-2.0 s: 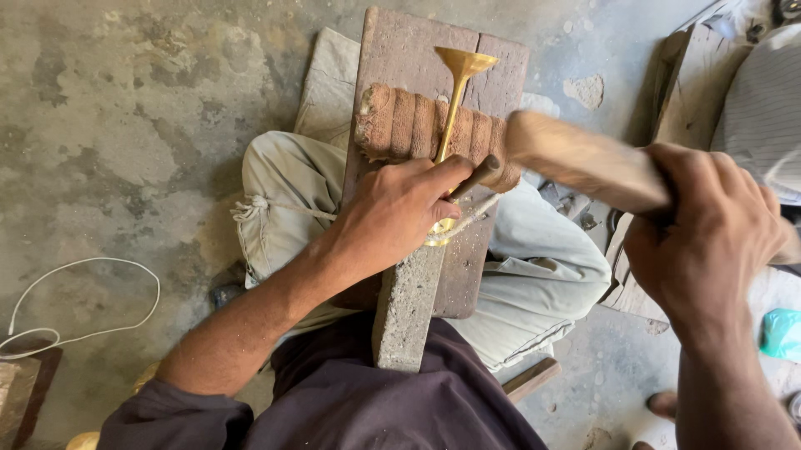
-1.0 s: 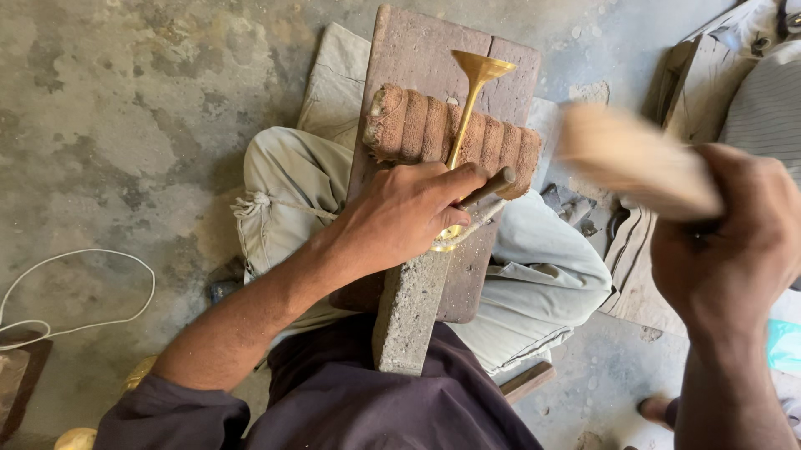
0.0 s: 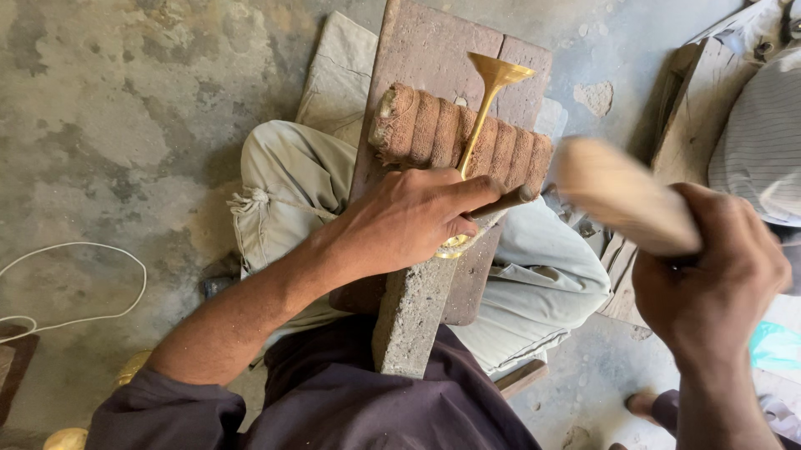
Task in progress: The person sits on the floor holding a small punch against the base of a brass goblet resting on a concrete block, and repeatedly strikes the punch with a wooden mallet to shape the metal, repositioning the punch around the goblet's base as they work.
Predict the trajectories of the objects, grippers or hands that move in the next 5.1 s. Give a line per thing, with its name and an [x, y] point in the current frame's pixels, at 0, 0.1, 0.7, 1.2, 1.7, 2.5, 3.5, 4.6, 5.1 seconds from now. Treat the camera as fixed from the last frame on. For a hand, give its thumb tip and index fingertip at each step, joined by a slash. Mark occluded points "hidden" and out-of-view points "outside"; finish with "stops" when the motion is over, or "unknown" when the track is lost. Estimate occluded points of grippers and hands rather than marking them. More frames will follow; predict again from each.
wooden mallet: [636, 202] [724, 199] [696, 192] [722, 210] [584, 204] [740, 256] [562, 360] [523, 297] [549, 302]
small metal punch: [503, 202] [502, 204] [449, 193] [459, 218] [457, 215] [331, 168] [399, 247] [300, 244] [307, 232]
left hand: [481, 229]/[493, 197] [480, 228]/[494, 198] [450, 229]/[449, 195] [453, 244]/[454, 214] [453, 245]/[453, 217] [369, 203]/[356, 184] [425, 274]/[411, 243] [333, 264]/[316, 245] [342, 255]/[325, 235]
right hand: [656, 230]/[669, 208] [653, 237]/[675, 219] [673, 251]/[708, 211] [668, 234]/[681, 217] [632, 227]/[641, 189] [656, 276]/[681, 265] [534, 345]/[539, 342] [541, 342]/[576, 287] [579, 367]/[604, 294]

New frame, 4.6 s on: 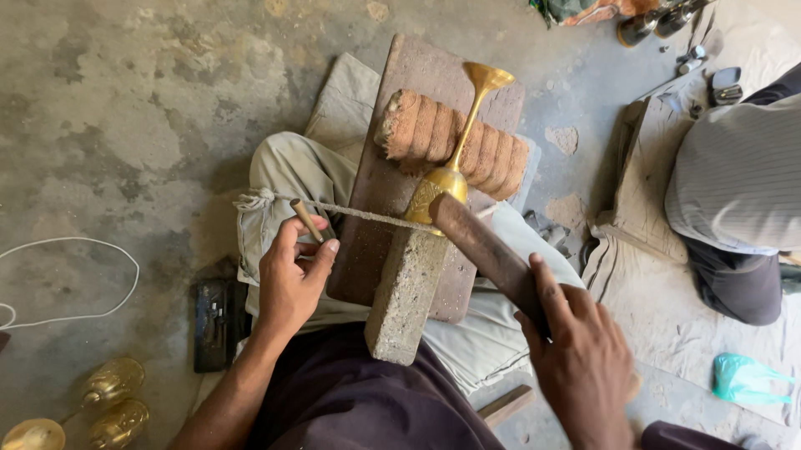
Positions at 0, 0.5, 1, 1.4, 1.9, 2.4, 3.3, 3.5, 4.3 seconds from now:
wooden mallet: [507, 273] [530, 267] [599, 266] [663, 162] [574, 133] [585, 102] [517, 169] [587, 170] [582, 296]
small metal punch: [307, 221] [315, 208] [431, 170] [456, 157] [462, 157] [444, 169] hidden hidden [500, 226]
left hand: [335, 243]/[320, 225] [345, 231]/[330, 213] [448, 195]/[437, 166] [462, 189]/[455, 155] [469, 188]/[458, 164] [461, 190]/[444, 174] [418, 229]/[412, 224] [435, 217]/[426, 206] [469, 210]/[509, 216]
right hand: [525, 316]/[552, 258] [559, 326]/[575, 252] [566, 310]/[607, 278] [619, 226]/[676, 194] [641, 149]/[627, 104] [645, 127]/[653, 76] [617, 147]/[606, 93] [621, 138]/[612, 115] [542, 307]/[572, 290]

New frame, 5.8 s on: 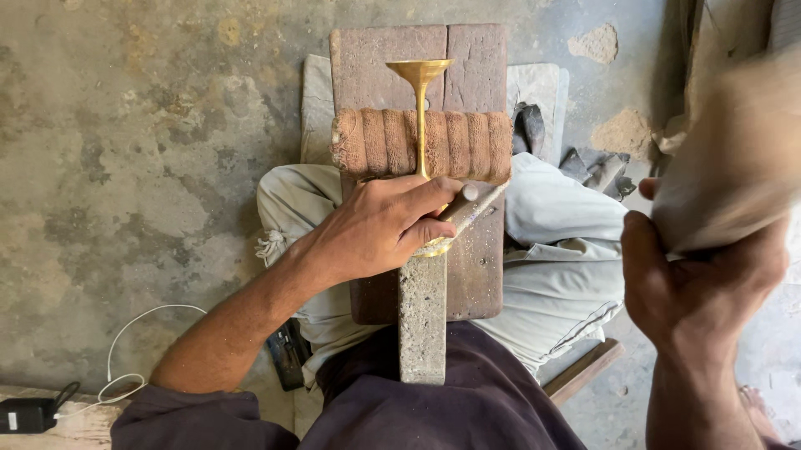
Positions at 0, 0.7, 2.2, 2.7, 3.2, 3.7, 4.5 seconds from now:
wooden mallet: [726, 169] [660, 236] [662, 261] [594, 282] [596, 263] [677, 271] [671, 262]
small metal punch: [457, 206] [488, 222] [478, 225] [486, 246] [474, 234] [477, 236] [459, 231]
left hand: [453, 234]/[462, 190] [470, 247]/[490, 210] [448, 236]/[478, 216] [443, 239]/[478, 242] [445, 240]/[477, 229] [437, 237]/[477, 227] [429, 235]/[465, 221]
right hand: [647, 214]/[662, 174] [623, 271]/[656, 248] [608, 269]/[639, 254] [581, 290]/[601, 268] [591, 281]/[614, 259] [602, 279]/[623, 252] [592, 276]/[623, 255]

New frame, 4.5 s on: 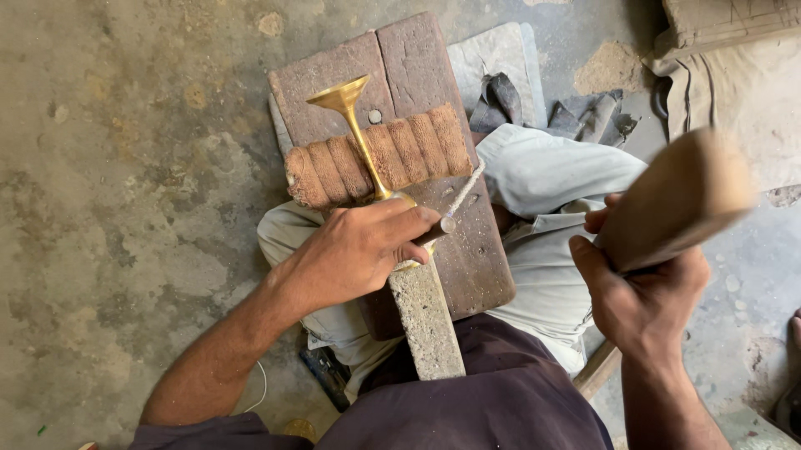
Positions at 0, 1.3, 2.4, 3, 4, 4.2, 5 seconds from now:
wooden mallet: [663, 206] [621, 163] [404, 211] [448, 166] [556, 137] [574, 134] [539, 181]
small metal punch: [433, 233] [422, 229] [334, 253] [340, 254] [400, 223] stops
left hand: [406, 244]/[435, 222] [423, 255]/[417, 227] [366, 267]/[349, 252] [372, 267]/[350, 249] [422, 241]/[400, 216] stops
right hand: [584, 241]/[611, 211] [608, 199]/[600, 159] [407, 244]/[435, 207] [440, 232]/[465, 194] [593, 195]/[578, 105] [596, 193]/[592, 104] [617, 199]/[582, 132]

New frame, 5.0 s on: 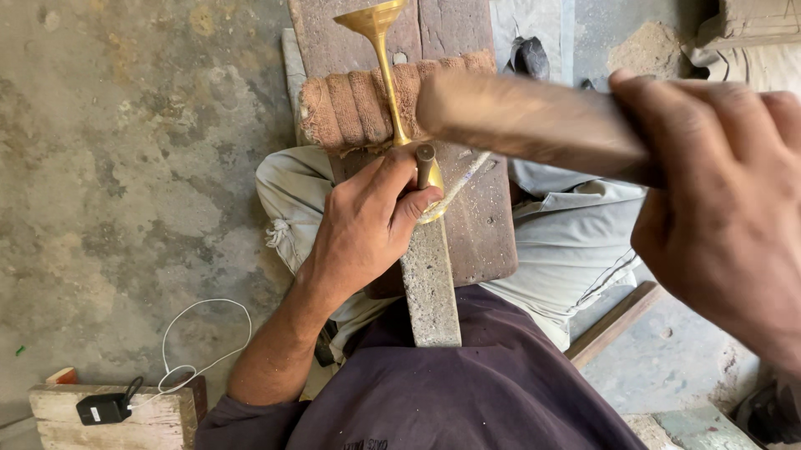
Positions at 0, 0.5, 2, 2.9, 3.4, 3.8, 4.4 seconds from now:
wooden mallet: [582, 131] [607, 114] [631, 79] [580, 136] [385, 107] [372, 138] [394, 133]
small metal punch: [424, 166] [426, 166] [420, 155] [360, 178] [364, 197] hidden hidden
left hand: [441, 194]/[423, 161] [441, 195]/[426, 157] [437, 184]/[419, 142] [396, 188]/[370, 178] [393, 197]/[377, 192] [398, 203]/[379, 190] [401, 204]/[389, 193]
right hand: [663, 161]/[646, 74] [649, 164]/[651, 76] [678, 140]/[707, 52] [692, 152]/[642, 79] [506, 64]/[407, 5] [424, 77]/[364, 45] [486, 45]/[404, 26]

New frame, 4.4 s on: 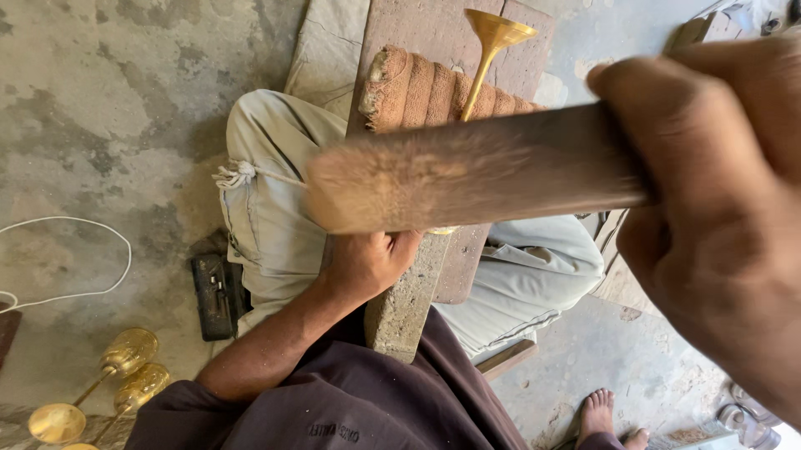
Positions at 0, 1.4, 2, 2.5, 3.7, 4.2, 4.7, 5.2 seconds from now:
wooden mallet: [526, 165] [566, 100] [557, 160] [558, 171] [561, 138] [619, 184] [637, 170] [612, 185]
small metal punch: hidden [418, 194] hidden hidden [420, 206] [430, 161] [479, 189] [472, 198]
left hand: [429, 215]/[418, 199] [440, 211]/[429, 192] [439, 218]/[428, 198] [440, 218]/[429, 193] [439, 224]/[429, 205] [461, 200]/[447, 170] [483, 216]/[481, 179] [482, 215]/[480, 180]
right hand: [655, 140]/[621, 92] [662, 143]/[668, 68] [656, 155]/[637, 85] [656, 164]/[651, 101] [649, 166]/[641, 72] [697, 197]/[717, 130] [670, 212]/[697, 156] [658, 196]/[676, 158]

